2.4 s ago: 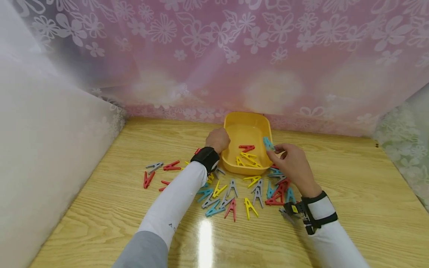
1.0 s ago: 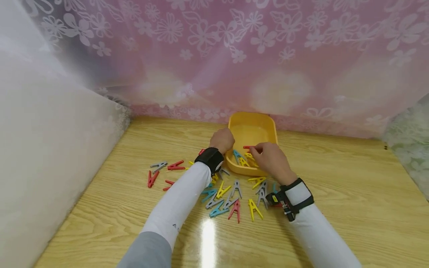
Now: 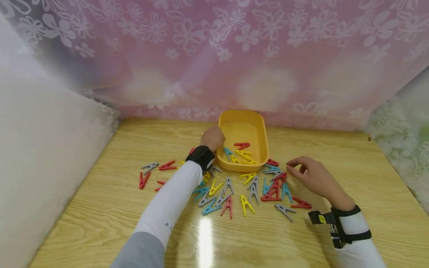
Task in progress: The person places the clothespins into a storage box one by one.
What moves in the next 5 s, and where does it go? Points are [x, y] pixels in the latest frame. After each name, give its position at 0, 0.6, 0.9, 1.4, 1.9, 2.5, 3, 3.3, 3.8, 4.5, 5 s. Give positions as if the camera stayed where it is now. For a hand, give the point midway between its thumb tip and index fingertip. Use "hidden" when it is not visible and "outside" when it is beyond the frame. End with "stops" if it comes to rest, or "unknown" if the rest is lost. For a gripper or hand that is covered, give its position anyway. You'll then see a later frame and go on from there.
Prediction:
red clothespin: [301, 203] [301, 203] [300, 201] [291, 168] [258, 142] [251, 153] stops
blue clothespin: [286, 192] [286, 192] [286, 192] [286, 192] [286, 192] [286, 192] [286, 192] [286, 192] [286, 192] [288, 188] [294, 175]
right hand: [289, 167] [296, 202] [296, 202] [290, 170] [260, 146] [254, 150] [270, 141] [286, 154] [292, 185] [292, 199] [296, 182]

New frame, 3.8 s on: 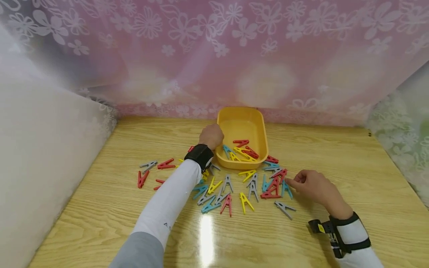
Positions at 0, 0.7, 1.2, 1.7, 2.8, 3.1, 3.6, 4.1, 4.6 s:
blue clothespin: [286, 189] [288, 186] [294, 173] [252, 135] [228, 144] stops
gray clothespin: [284, 208] [284, 208] [284, 208] [284, 208] [284, 208] [284, 208] [284, 208] [284, 207] [292, 181]
right hand: [292, 183] [292, 197] [296, 180] [255, 143] [255, 135] [275, 143] [288, 187] [290, 212] [296, 187]

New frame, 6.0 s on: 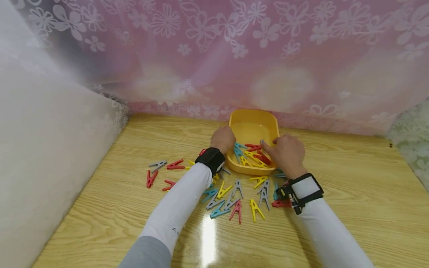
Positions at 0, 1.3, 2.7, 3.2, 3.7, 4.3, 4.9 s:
red clothespin: hidden [292, 181] [298, 162] [259, 148] [255, 158] stops
right hand: [271, 148] [295, 185] [293, 164] [259, 150] [264, 144] [291, 154] [281, 158]

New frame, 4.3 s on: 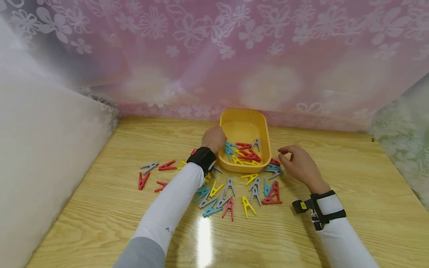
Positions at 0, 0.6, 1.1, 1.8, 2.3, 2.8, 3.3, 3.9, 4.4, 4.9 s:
red clothespin: [275, 162] hidden hidden [277, 159] [277, 160] [279, 150] [270, 137] [240, 154] [236, 160] [236, 160]
right hand: [281, 153] [271, 157] [271, 157] [273, 157] [272, 160] [275, 150] [265, 138] [237, 154] [264, 143] [275, 164]

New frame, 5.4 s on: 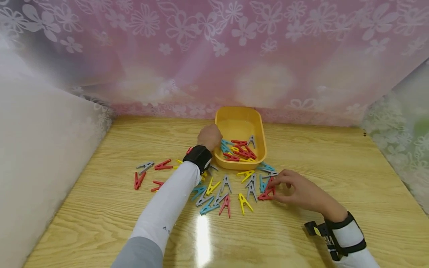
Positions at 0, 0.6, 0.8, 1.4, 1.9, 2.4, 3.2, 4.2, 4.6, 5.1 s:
red clothespin: [267, 197] [269, 195] [271, 185] [246, 138] [243, 148] stops
red clothespin: [271, 185] [271, 185] [271, 185] [271, 185] [271, 185] [271, 185] [275, 187] [279, 157] [255, 133] [250, 143]
right hand: [272, 192] [275, 197] [278, 186] [253, 142] [251, 136] [270, 145] [277, 189] [276, 159] [254, 135] [255, 133]

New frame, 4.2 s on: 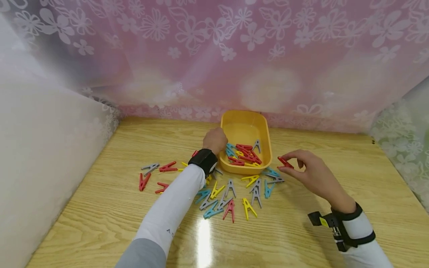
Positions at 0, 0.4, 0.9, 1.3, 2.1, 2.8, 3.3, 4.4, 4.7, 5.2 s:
red clothespin: [286, 163] [262, 138] [256, 147] stops
blue clothespin: [268, 190] [268, 190] [268, 190] [268, 190] [268, 190] [268, 188] [281, 159] [232, 149] stops
right hand: [283, 165] [260, 140] [261, 138] [276, 140] [274, 182] [273, 186] [285, 163] [244, 141] [266, 138] [276, 173]

